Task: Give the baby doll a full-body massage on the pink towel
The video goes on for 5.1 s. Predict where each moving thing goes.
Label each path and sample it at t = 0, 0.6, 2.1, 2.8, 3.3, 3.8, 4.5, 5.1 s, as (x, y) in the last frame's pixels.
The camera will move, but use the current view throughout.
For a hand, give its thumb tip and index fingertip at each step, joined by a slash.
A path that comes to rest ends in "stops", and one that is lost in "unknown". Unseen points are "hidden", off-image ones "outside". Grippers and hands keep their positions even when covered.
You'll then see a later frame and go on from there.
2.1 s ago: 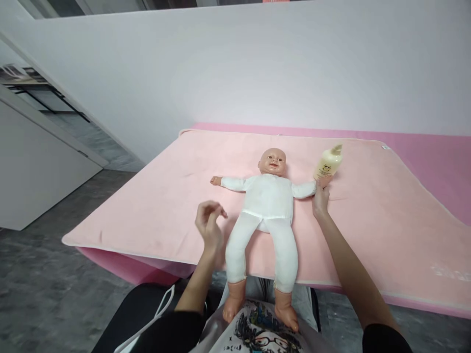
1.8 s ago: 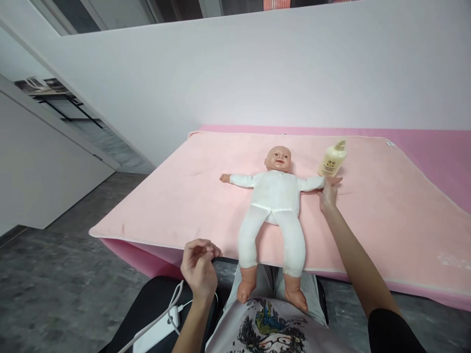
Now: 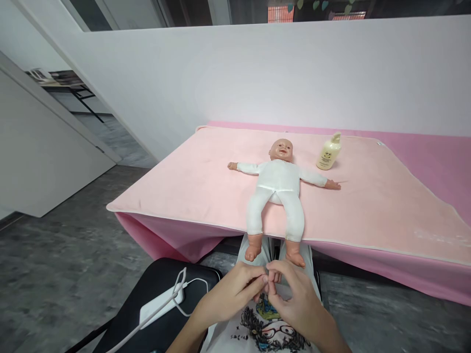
left hand: (270, 275)/(264, 299) (280, 263)/(272, 284) (279, 236)/(284, 243) (269, 210)/(267, 221) (268, 201)/(266, 206) (273, 197)/(275, 203) (277, 203)/(277, 203) (281, 206)/(277, 205)
right hand: (276, 283)/(267, 277) (284, 270)/(283, 268) (294, 243)/(301, 245) (316, 223)/(318, 219) (317, 222)/(318, 215) (314, 215)/(315, 211) unknown

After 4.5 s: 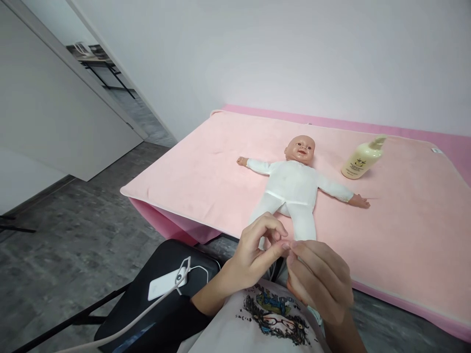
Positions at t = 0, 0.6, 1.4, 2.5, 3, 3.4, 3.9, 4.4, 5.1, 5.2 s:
left hand: (285, 242)/(285, 239) (290, 250)/(285, 244) (289, 258)/(289, 258) (292, 267)/(294, 262) (296, 265)/(295, 260) (297, 265)/(298, 263) (291, 267)/(293, 269) (290, 270)/(290, 285) (287, 273)/(292, 288) (289, 274)/(294, 291)

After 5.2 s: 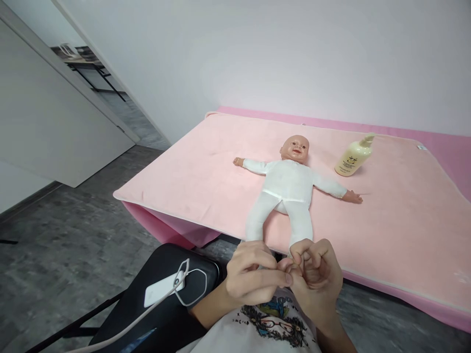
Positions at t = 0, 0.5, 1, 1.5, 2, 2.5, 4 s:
left hand: (287, 266)/(292, 281) (247, 233)/(246, 235) (257, 245)/(259, 255) (255, 250)/(260, 260) (254, 249)/(256, 255) (261, 251)/(258, 260) (271, 254)/(265, 253)
right hand: (291, 263)/(314, 274) (301, 259)/(313, 264) (295, 261)/(298, 270) (289, 268)/(286, 276) (286, 271)/(282, 280) (282, 282)/(275, 287) (278, 263)/(270, 265)

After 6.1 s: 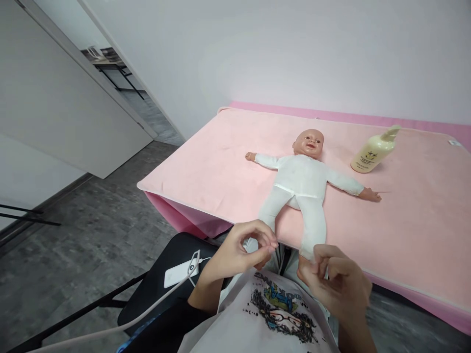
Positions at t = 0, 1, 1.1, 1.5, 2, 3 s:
left hand: (277, 249)/(276, 247) (265, 248)/(264, 252) (263, 252)/(261, 254) (262, 270)/(254, 263) (266, 229)/(264, 228) (273, 214)/(278, 198)

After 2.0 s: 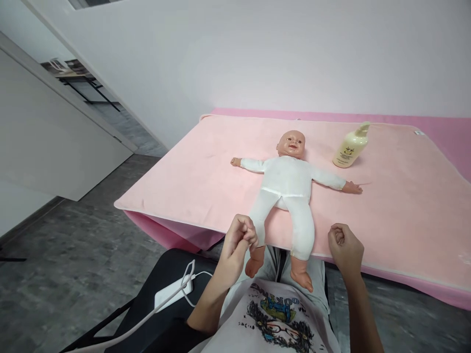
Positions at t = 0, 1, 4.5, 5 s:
left hand: (253, 236)/(250, 235) (259, 219)/(263, 203) unknown

